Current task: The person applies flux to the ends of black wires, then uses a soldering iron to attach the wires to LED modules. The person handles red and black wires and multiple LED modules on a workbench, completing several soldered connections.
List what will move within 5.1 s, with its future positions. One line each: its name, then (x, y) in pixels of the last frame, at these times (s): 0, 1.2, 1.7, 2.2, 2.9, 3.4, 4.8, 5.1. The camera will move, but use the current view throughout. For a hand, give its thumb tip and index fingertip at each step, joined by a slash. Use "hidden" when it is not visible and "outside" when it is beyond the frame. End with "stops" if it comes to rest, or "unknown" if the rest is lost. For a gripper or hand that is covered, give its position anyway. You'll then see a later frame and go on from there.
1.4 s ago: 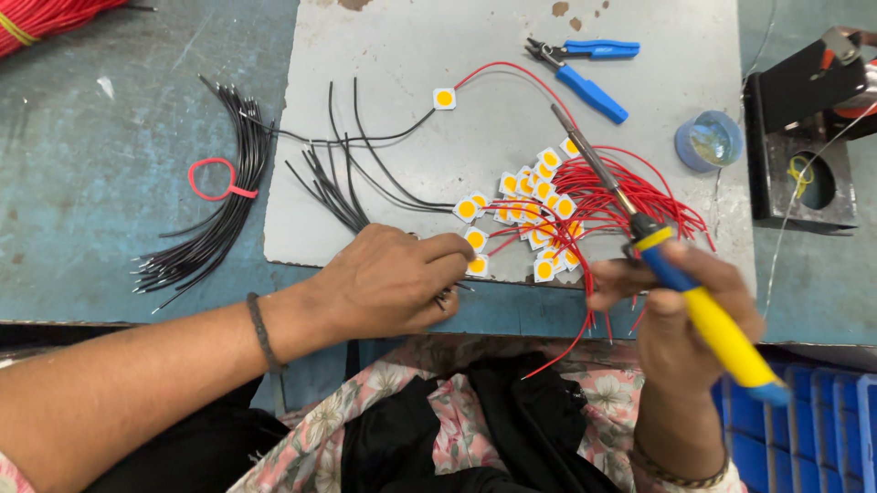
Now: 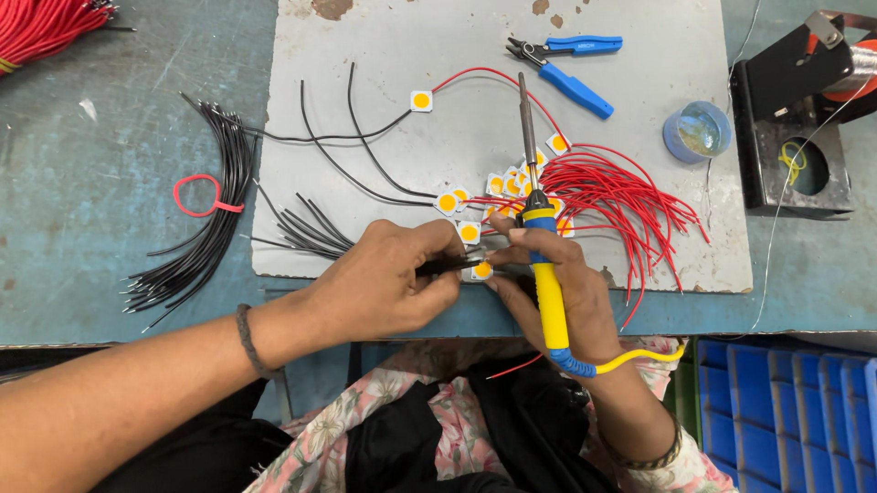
yellow and blue soldering iron: (541, 240) (581, 263) (716, 331) (662, 321) (681, 320) (657, 316) (672, 317) (668, 316)
small bunch of loose black wires: (343, 249) (354, 249) (354, 249) (356, 247) stops
left hand: (451, 277)/(452, 260) (443, 314)/(456, 272) (448, 310)/(454, 276) (450, 309)/(460, 273) (453, 313)/(459, 273) stops
right hand: (493, 280)/(521, 241) (537, 285)/(564, 229) (726, 322)/(725, 305) (628, 310)/(626, 295) (647, 310)/(641, 305) (626, 302)/(623, 294) (636, 309)/(634, 294) (641, 309)/(637, 297)

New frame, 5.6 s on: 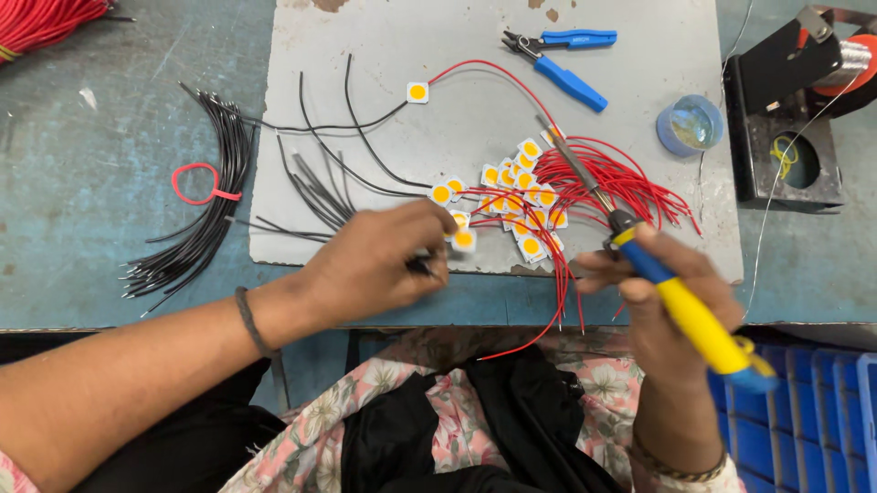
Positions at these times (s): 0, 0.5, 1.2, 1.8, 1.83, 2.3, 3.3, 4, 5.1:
yellow and blue soldering iron: (647, 260) (577, 222) (609, 112) (527, 194) (528, 202) (554, 214) (538, 225) (508, 224) (682, 252)
small bunch of loose black wires: (343, 219) (298, 197) (302, 185) (312, 202) (312, 203) (315, 212) (327, 221) (319, 218) (326, 225)
square LED module with leads: (463, 240) (444, 143) stops
square LED module with leads: hidden hidden hidden hidden hidden (479, 222) (480, 237) (449, 244) (453, 251)
pile of LED modules with red wires: (545, 194) (545, 194) (541, 199) (535, 229) stops
left hand: (438, 268)/(432, 248) (407, 169)/(397, 165) (429, 180)/(429, 164) (428, 195)/(428, 178) (426, 202)/(424, 183) (432, 240)/(432, 226) (444, 259)/(437, 238) (421, 276)/(427, 252) (419, 294)/(432, 248)
right hand: (632, 287)/(640, 238) (535, 241)/(558, 213) (555, 160)/(589, 112) (510, 225)/(510, 181) (509, 229)/(510, 188) (512, 242)/(528, 207) (487, 249)/(512, 217) (474, 249)/(484, 217) (635, 268)/(689, 242)

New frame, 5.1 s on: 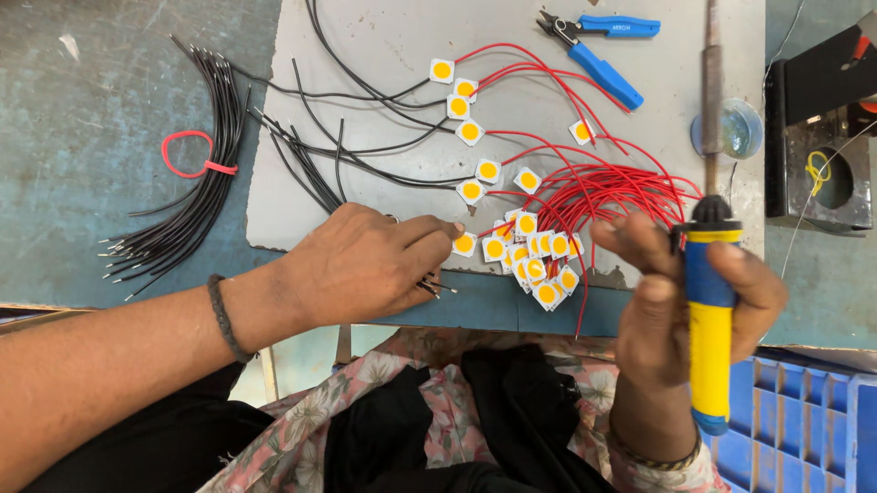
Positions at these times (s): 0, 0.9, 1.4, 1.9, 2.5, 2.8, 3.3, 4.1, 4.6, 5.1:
yellow and blue soldering iron: (711, 267) (767, 329) (658, 304) (649, 302) (651, 298) (645, 303) (715, 307) outside hidden hidden
small bunch of loose black wires: (333, 207) (336, 202) (338, 201) (338, 201) (336, 200) (334, 199) (328, 200) (320, 196) (303, 182) (286, 174)
square LED module with leads: (465, 244) (462, 241) (463, 238) (462, 240) (461, 238) (460, 238) (459, 238) (464, 239) (470, 203) (461, 211)
left hand: (425, 286)/(443, 240) (428, 287)/(440, 238) (431, 285)/(449, 234) (430, 283)/(441, 240) (431, 281)/(440, 240) (428, 280)/(438, 240) (417, 275)/(423, 246) (411, 275)/(411, 251) (408, 218)/(410, 185) (411, 182)/(414, 170)
right hand: (659, 280)/(719, 258) (777, 320)/(763, 307) (623, 294)/(629, 275) (610, 292)/(615, 275) (618, 289)/(622, 270) (604, 295)/(610, 274) (708, 298)/(708, 270) outside (684, 368)/(674, 355) (535, 334)/(536, 309)

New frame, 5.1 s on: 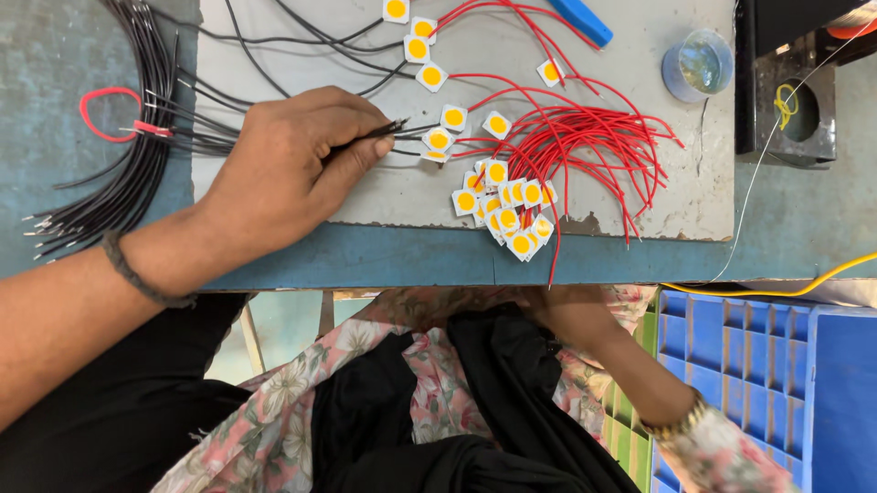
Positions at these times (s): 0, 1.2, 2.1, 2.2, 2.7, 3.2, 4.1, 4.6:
small bunch of loose black wires: (240, 142) (255, 175) (272, 188) (271, 185) (269, 182) (273, 169) (259, 169) (275, 162)
square LED module with leads: hidden hidden (434, 213) (432, 213) (428, 210) (426, 209) (411, 214) (429, 207)
left hand: (379, 145)/(381, 131) (417, 161)/(427, 134) (390, 244)/(405, 221) (390, 240)/(400, 218) (396, 246)/(397, 223) (393, 236)/(406, 204) (378, 235)/(384, 214) (395, 228)/(409, 202)
right hand: (519, 297)/(518, 272) (762, 255)/(779, 232) (492, 201)/(494, 186) (490, 201)/(493, 186) (486, 197)/(489, 184) (497, 199)/(504, 181) outside outside

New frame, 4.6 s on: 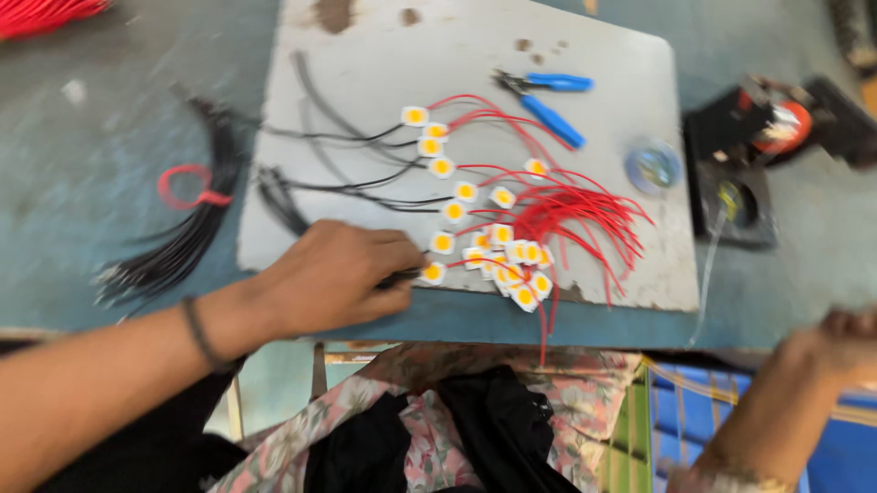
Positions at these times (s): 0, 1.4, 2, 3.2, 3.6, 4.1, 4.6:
yellow and blue soldering iron: hidden (647, 287) (658, 292) (682, 287) (700, 278) (521, 264) (512, 234)
small bunch of loose black wires: (302, 229) (329, 226) (327, 225) (320, 223) (276, 178) (294, 197) (316, 237)
square LED module with leads: (432, 273) (449, 266) (447, 264) (441, 266) (429, 158) (426, 150) (426, 150)
left hand: (401, 290)/(414, 268) (421, 282)/(424, 268) (418, 280)/(421, 266) (410, 283)/(410, 271) (405, 192)/(395, 176) (406, 203)/(409, 189) (419, 279)/(430, 263)
right hand: outside (629, 275)/(636, 270) (639, 282)/(645, 275) (686, 318)/(704, 268) (660, 296)/(690, 263) (476, 284)/(489, 260) (471, 270)/(493, 227)

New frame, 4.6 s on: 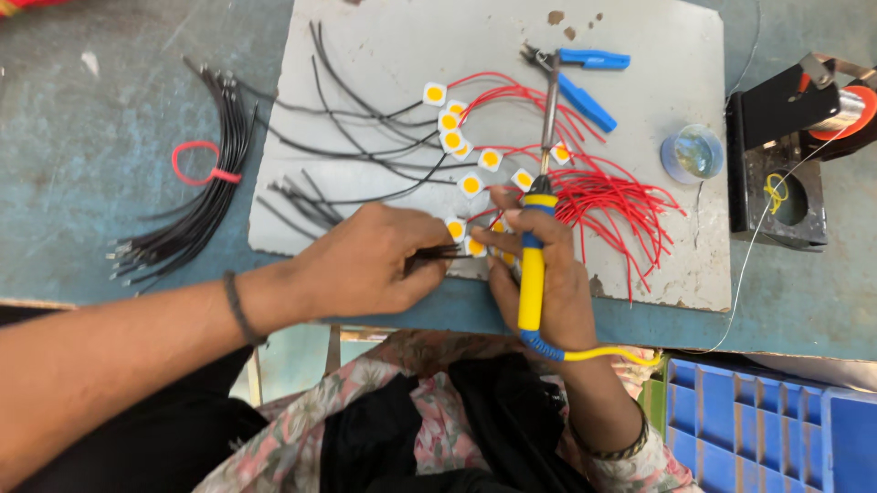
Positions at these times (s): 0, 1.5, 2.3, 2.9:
yellow and blue soldering iron: (536, 226) (533, 212) (710, 272) (652, 319)
right hand: (490, 261)/(515, 218) (484, 246)/(510, 195) (721, 305)/(739, 250) (622, 305)/(624, 293)

